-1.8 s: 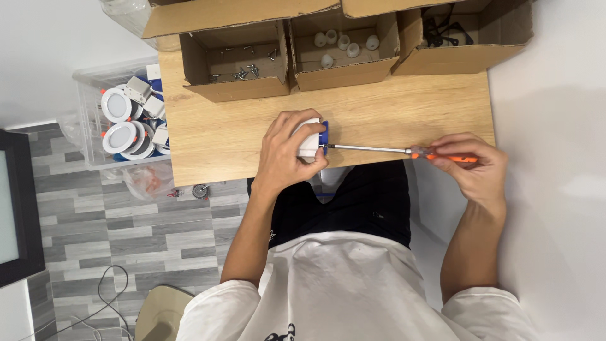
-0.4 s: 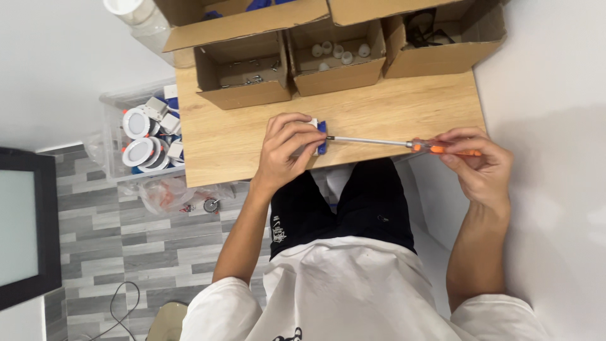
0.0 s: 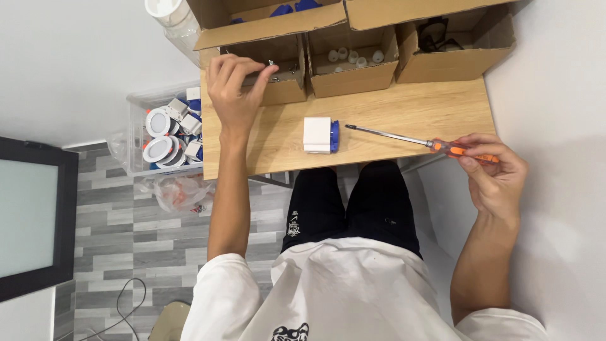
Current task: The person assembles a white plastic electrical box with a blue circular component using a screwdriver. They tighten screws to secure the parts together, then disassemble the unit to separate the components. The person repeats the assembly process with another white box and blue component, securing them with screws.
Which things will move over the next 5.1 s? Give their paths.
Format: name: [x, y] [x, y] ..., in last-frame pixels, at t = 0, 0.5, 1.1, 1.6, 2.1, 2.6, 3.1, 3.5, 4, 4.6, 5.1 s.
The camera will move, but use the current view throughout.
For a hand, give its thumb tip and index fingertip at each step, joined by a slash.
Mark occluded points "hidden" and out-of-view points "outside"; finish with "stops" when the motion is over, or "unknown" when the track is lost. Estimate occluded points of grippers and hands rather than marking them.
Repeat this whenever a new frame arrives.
orange-handled screwdriver: [428, 144] [433, 149] [429, 175] [476, 196] [492, 207] [431, 158] [411, 147] [411, 148] [409, 152] [408, 146] [408, 145]
blue and black round socket: [335, 135] [335, 131] [326, 132] [327, 137] [325, 142] [330, 138] [330, 130] [327, 127] [325, 127] [331, 123] [332, 122]
left hand: [277, 66]/[264, 72] [338, 143]/[324, 110] [337, 146]/[321, 123] [337, 149]/[320, 133] [333, 151]/[325, 133] [336, 147]/[331, 130] [336, 142]/[331, 128] [334, 141]/[328, 127] [332, 140]/[328, 127] [336, 138]/[331, 125] [338, 138]/[332, 124]
right hand: [463, 158]/[469, 155] [481, 161]/[477, 154] [454, 197]/[469, 190] [515, 237]/[537, 216] [548, 256]/[566, 226] [475, 172]/[482, 161] [449, 148]/[454, 144] [447, 143]/[449, 145] [443, 139]/[438, 159] [431, 155]/[439, 143] [435, 142]/[432, 137]

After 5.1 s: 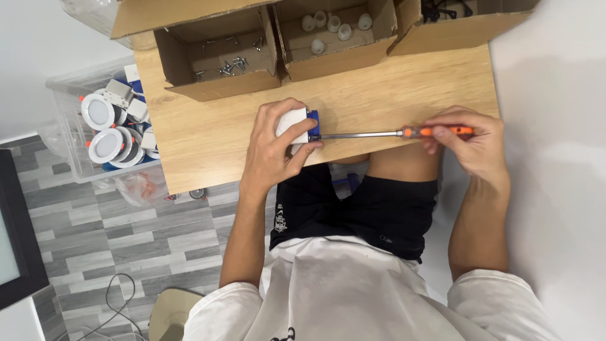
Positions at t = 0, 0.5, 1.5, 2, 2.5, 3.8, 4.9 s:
left hand: [322, 140]/[313, 124] [321, 140]/[313, 124] [321, 140]/[313, 124] [320, 140]/[313, 124] [315, 139]/[312, 124] [311, 138]/[311, 126] [307, 141]/[309, 128]
right hand: [432, 130]/[428, 123] [436, 122]/[425, 122] [424, 144]/[434, 127] [426, 140]/[433, 126] [431, 133]/[428, 127] [441, 132]/[431, 119] [437, 126]/[434, 124]

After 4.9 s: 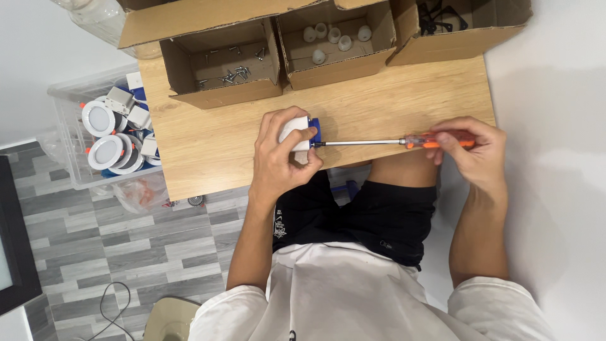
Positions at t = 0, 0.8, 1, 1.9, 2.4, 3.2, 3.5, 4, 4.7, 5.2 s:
orange-handled screwdriver: [401, 142] [403, 140] [404, 139] [405, 140] [416, 144] [432, 130] [438, 122] [423, 133] [412, 155] [408, 157]
white plastic electrical box: [295, 134] [295, 135] [295, 135] [295, 136] [294, 140] [286, 142] [290, 142] [297, 150] stops
blue and black round socket: [315, 132] [315, 133] [315, 133] [316, 134] [314, 138] [308, 143] [309, 143] [315, 147] stops
small metal screw: [315, 144] [316, 144] [316, 143] [317, 143] [316, 147] [243, 70] hidden hidden hidden hidden
left hand: [310, 148]/[312, 135] [311, 146]/[313, 136] [311, 146]/[311, 136] [311, 145]/[312, 136] [324, 148]/[313, 139] [236, 72]/[235, 76] [299, 130]/[284, 109] [323, 163]/[302, 132] [326, 167]/[306, 157] [325, 166]/[317, 153]
right hand: [437, 134]/[434, 131] [438, 138]/[441, 132] [436, 143]/[443, 127] [436, 136]/[438, 129] [446, 153]/[457, 144] [465, 140]/[478, 133] [469, 145]/[485, 129] [467, 143]/[474, 132] [453, 157]/[457, 148] [448, 157]/[452, 147]

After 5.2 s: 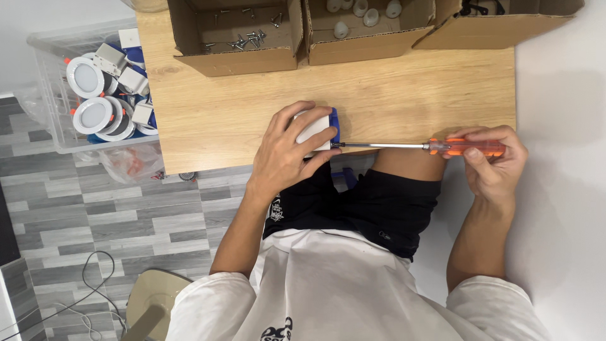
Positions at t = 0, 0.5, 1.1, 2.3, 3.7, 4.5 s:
right hand: [468, 150]/[472, 140] [471, 144]/[468, 136] [454, 153]/[459, 141] [463, 134]/[459, 133] [455, 143]/[456, 133] [459, 152]/[466, 140]

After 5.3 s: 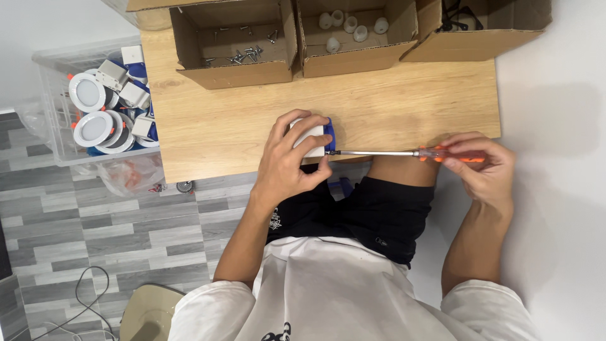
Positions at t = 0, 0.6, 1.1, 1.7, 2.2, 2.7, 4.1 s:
orange-handled screwdriver: [415, 153] [412, 159] [422, 156] [419, 122] [409, 113] [411, 102] [452, 44]
white plastic electrical box: [310, 137] [310, 138] [309, 137] [313, 138] [322, 138] [339, 124] [348, 102]
blue and black round socket: [329, 135] [329, 136] [329, 135] [336, 137] [337, 140] [350, 119] outside
small metal screw: [329, 152] [328, 153] [333, 149] [270, 49] hidden hidden hidden
left hand: [325, 152]/[328, 142] [324, 151]/[327, 143] [336, 148]/[331, 148] [276, 55]/[262, 56] [355, 161]/[351, 121] [355, 156]/[365, 113] [347, 34]/outside
right hand: [445, 160]/[452, 151] [445, 165]/[447, 155] [454, 171]/[465, 167] [445, 135]/[456, 134] [425, 126]/[432, 115] [427, 115]/[430, 108] outside

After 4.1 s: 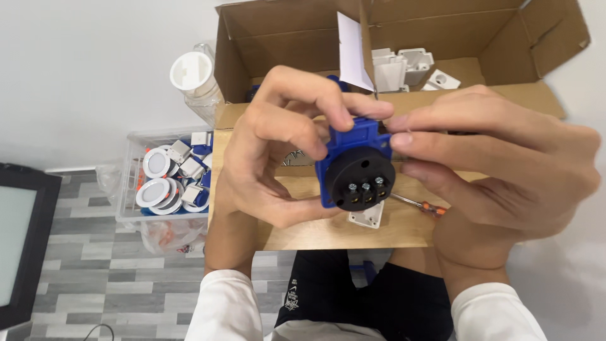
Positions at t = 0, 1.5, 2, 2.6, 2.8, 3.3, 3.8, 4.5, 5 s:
orange-handled screwdriver: [417, 204] [461, 183] [472, 161] [432, 137] [433, 133] [430, 129] [446, 133] [428, 142] [419, 134]
blue and black round socket: [357, 169] [296, 140] [294, 164] [297, 147] [289, 138] [303, 125] [275, 118] [292, 137] [299, 124]
left hand: [349, 201]/[319, 155] [346, 167]/[294, 110] [337, 170]/[317, 139] [329, 134]/[317, 127] [324, 130]/[312, 118] [334, 118]/[325, 112] [320, 110]/[293, 101] [328, 131]/[314, 120] [321, 122]/[316, 112]
right hand: [414, 161]/[411, 140] [457, 180]/[452, 170] [453, 151]/[465, 166] [422, 122]/[398, 128] [412, 119]/[381, 134] [410, 119]/[387, 120] [424, 114]/[407, 121] [411, 118]/[378, 142] [414, 118]/[378, 127]

